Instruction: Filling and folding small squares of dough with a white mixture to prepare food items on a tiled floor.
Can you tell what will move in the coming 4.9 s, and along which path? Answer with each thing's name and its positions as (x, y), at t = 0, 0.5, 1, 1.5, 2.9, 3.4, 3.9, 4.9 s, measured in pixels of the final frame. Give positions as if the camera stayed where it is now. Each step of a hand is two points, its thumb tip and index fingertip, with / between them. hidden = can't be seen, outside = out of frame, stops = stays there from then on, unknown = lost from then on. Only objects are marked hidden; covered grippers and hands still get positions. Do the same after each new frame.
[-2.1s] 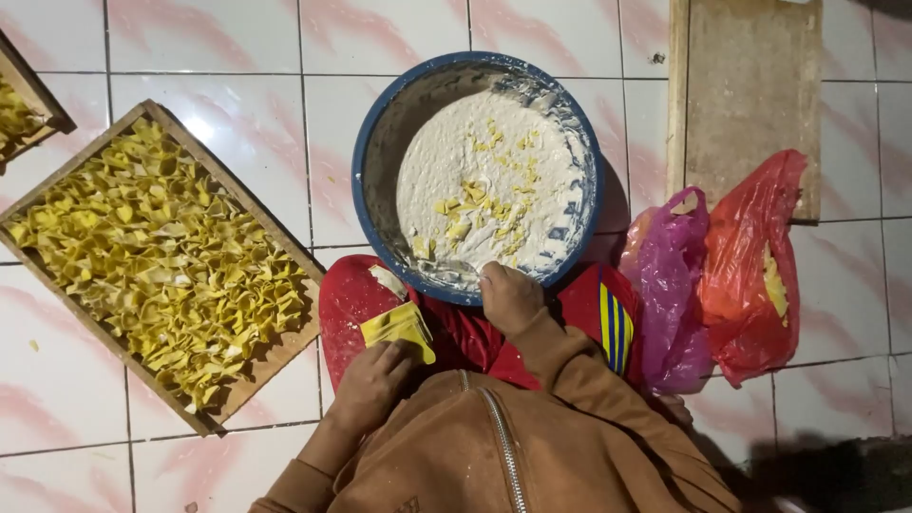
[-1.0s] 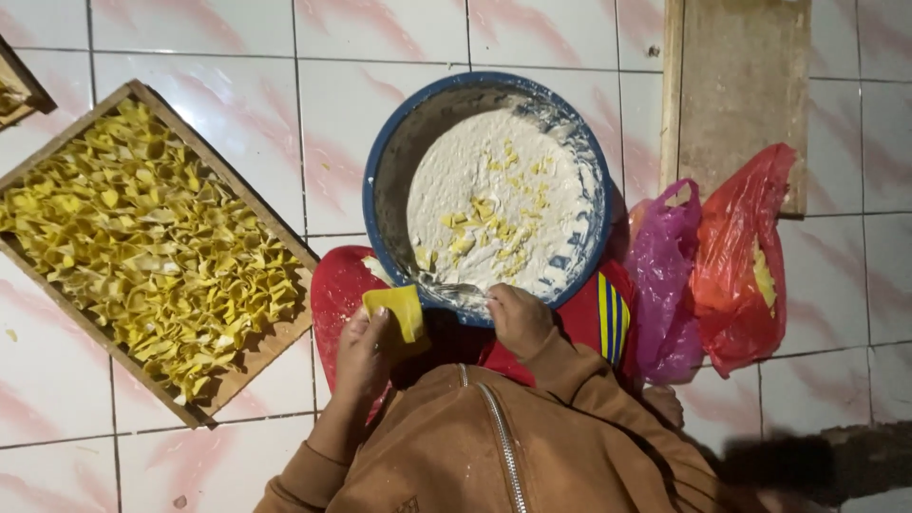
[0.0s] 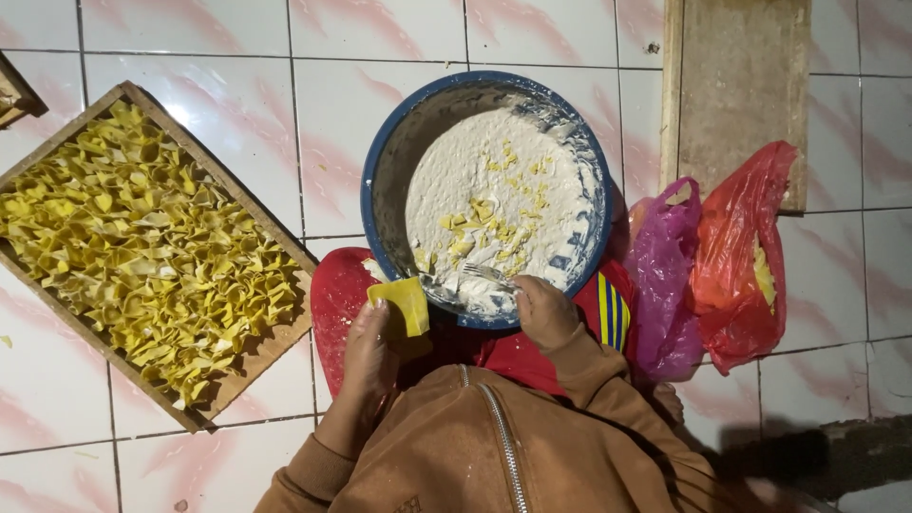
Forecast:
metal fork: (494, 276) (496, 276) (496, 278) (503, 284) (455, 282) (490, 286) (465, 317) (454, 310)
yellow dough square: (400, 306) (403, 305) (403, 305) (385, 295) (430, 271) (416, 271) (453, 300) (438, 300)
left hand: (382, 306)/(393, 304) (382, 304)/(392, 305) (388, 310)/(397, 305) (363, 296)/(370, 304) (405, 272)/(426, 261) (386, 267)/(407, 256) (432, 306)/(447, 306) (438, 317)/(435, 292)
right hand: (521, 291)/(513, 281) (523, 292)/(517, 280) (522, 292)/(515, 280) (529, 286)/(524, 289) (481, 295)/(468, 282) (494, 298)/(492, 292) (460, 308)/(461, 296) (451, 305)/(451, 298)

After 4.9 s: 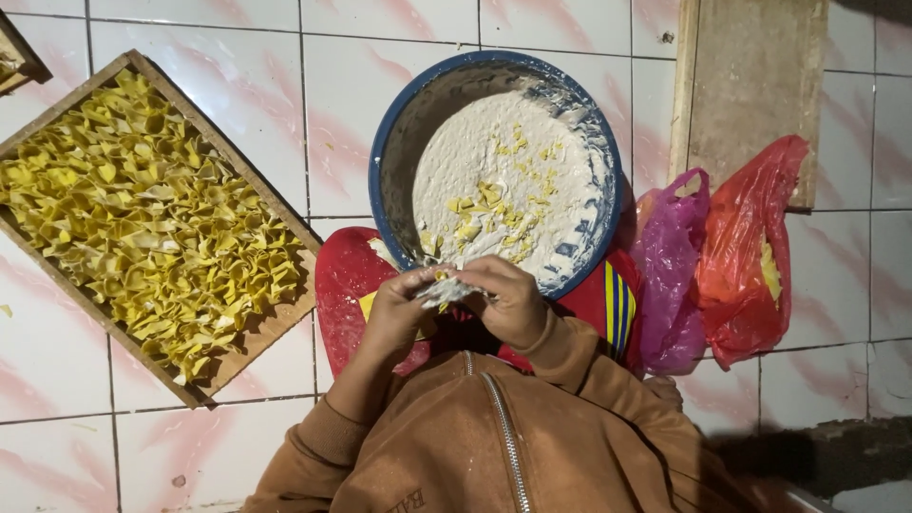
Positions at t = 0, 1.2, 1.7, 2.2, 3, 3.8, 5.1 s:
metal fork: (459, 289) (446, 260) (493, 252) (490, 261) (495, 276) (440, 283) (432, 279)
yellow dough square: (443, 279) (369, 286) (292, 252) hidden hidden hidden hidden
yellow dough square: (370, 305) (370, 305) (370, 305) (370, 305) (381, 303) (380, 296) (338, 304)
left hand: (443, 296)/(440, 271) (367, 294)/(369, 290) (299, 262)/(288, 256) (417, 344)/(412, 337) (411, 342)/(416, 335) (415, 326)/(413, 319) (322, 329)/(325, 312)
right hand: (456, 284)/(456, 277) (448, 283)/(447, 277) (494, 273)/(492, 268) (511, 275)/(503, 269) (501, 281)/(493, 281) (418, 288)/(431, 288) (438, 297)/(447, 285)

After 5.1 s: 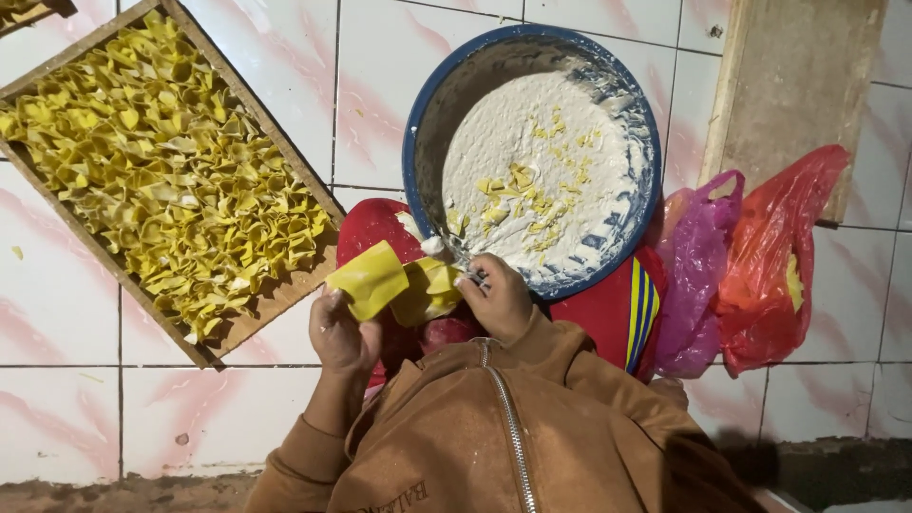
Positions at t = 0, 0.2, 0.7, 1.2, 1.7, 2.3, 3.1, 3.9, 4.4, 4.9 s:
metal fork: (456, 262) (454, 267) (452, 277) (455, 283) (460, 305) (472, 289) (494, 262) (483, 283) (500, 258) (515, 256)
yellow dough square: (368, 279) (391, 266) (414, 272) (425, 274) (440, 290) (443, 296) (453, 300) (461, 292) (304, 255) (321, 231)
left hand: (340, 303)/(344, 287) (375, 278)/(373, 270) (381, 270)/(399, 256) (384, 270)/(406, 262) (414, 277)/(425, 301) (409, 274)/(442, 274) (439, 298)/(440, 285) (458, 310)/(461, 290) (308, 260)/(302, 261) (324, 243)/(315, 238)
right hand: (461, 282)/(470, 270) (474, 279)/(467, 273) (483, 286)/(471, 277) (484, 294)/(477, 289) (464, 299)/(463, 293) (470, 301)/(467, 294) (501, 281)/(491, 292) (470, 296)/(470, 296) (497, 279)/(496, 280) (540, 272)/(534, 261)

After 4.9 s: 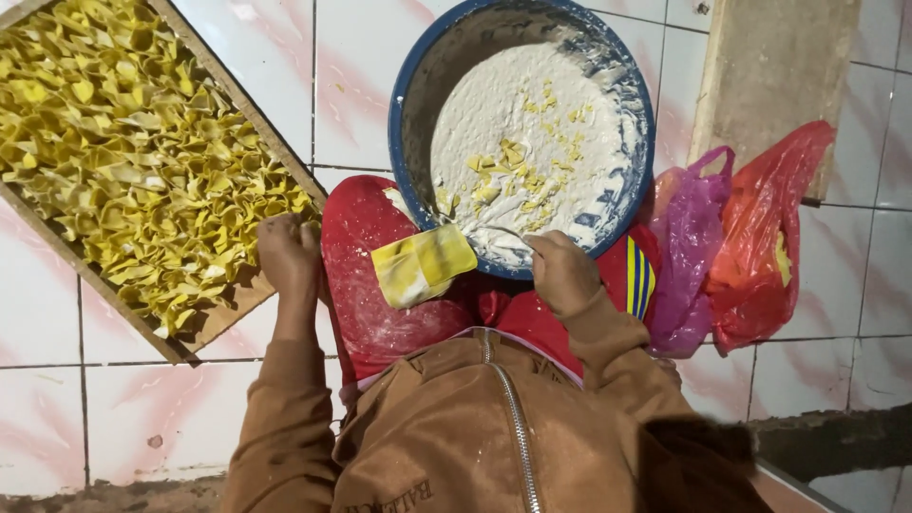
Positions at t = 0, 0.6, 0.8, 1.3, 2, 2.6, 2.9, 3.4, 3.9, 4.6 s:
metal fork: (510, 237) (510, 240) (499, 248) (479, 237) (471, 247) (476, 230) (478, 238) (505, 199) (491, 213) (494, 211)
yellow dough square: (423, 265) (411, 256) (437, 253) (439, 242) (449, 243) (475, 227) (490, 216) (501, 206) (506, 210) (294, 233)
left hand: (308, 229)/(298, 224) (467, 265)/(468, 261) (473, 248)/(470, 248) (407, 229)/(416, 229) (402, 226)/(420, 232) (431, 218)/(452, 213) (452, 239)/(457, 226) (453, 223)/(456, 208) (474, 242)/(474, 221) (291, 242)/(278, 242)
right hand: (536, 253)/(529, 242) (526, 250)/(520, 250) (512, 245)/(507, 243) (499, 255)/(490, 243) (470, 257)/(475, 234) (472, 231)/(476, 224) (467, 235)/(470, 231) (499, 219)/(491, 214) (476, 236)/(483, 228) (486, 225)/(479, 218)

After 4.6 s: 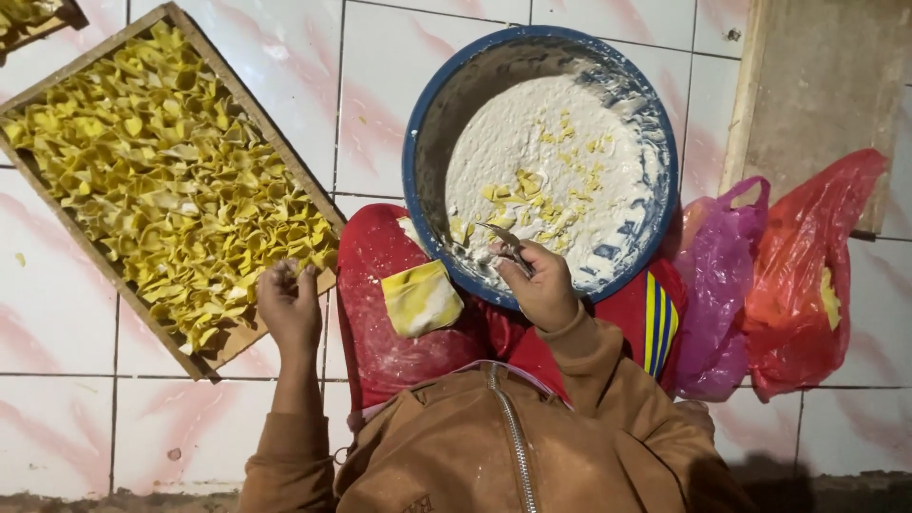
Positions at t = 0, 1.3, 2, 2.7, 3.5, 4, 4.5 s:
metal fork: (509, 245) hidden (479, 257) (469, 262) (489, 261) (448, 271) (466, 276)
yellow dough square: (420, 299) (435, 285) (430, 248) (437, 252) (399, 255) (402, 257) (454, 264)
left hand: (312, 268)/(300, 268) (441, 319)/(445, 309) (401, 251)/(409, 241) (409, 253)/(419, 247) (368, 258)/(374, 254) (369, 255)/(386, 244) (424, 257)/(447, 261)
right hand: (500, 259)/(493, 252) (529, 286)/(528, 285) (496, 268)/(484, 256) (475, 281)/(479, 259) (502, 268)/(495, 264) (489, 277)/(476, 272) (472, 271)/(472, 266)

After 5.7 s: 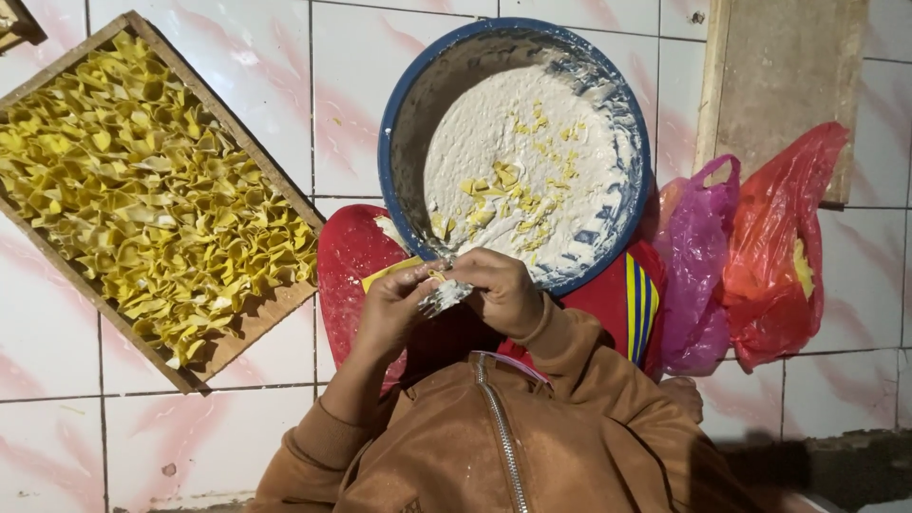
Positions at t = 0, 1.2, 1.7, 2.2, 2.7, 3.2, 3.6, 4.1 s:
metal fork: (450, 292) (455, 264) (479, 236) (475, 232) (484, 255) (462, 253) (437, 260) (450, 269)
yellow dough square: (439, 275) (411, 280) (294, 288) hidden hidden hidden hidden hidden
yellow dough square: (388, 275) (388, 275) (388, 275) (388, 275) (394, 285) (363, 275) (406, 256) (416, 265)
left hand: (438, 278)/(437, 260) (409, 290)/(406, 281) (297, 301)/(286, 294) (422, 321)/(424, 311) (410, 311)/(405, 305) (356, 275)/(358, 264) (377, 258)/(394, 246) (391, 258)/(409, 247)
right hand: (446, 284)/(443, 275) (448, 278)/(444, 265) (480, 258)/(475, 252) (496, 254)/(491, 248) (495, 259)/(487, 257) (488, 271)/(476, 258) (458, 277)/(446, 262) (449, 278)/(446, 258)

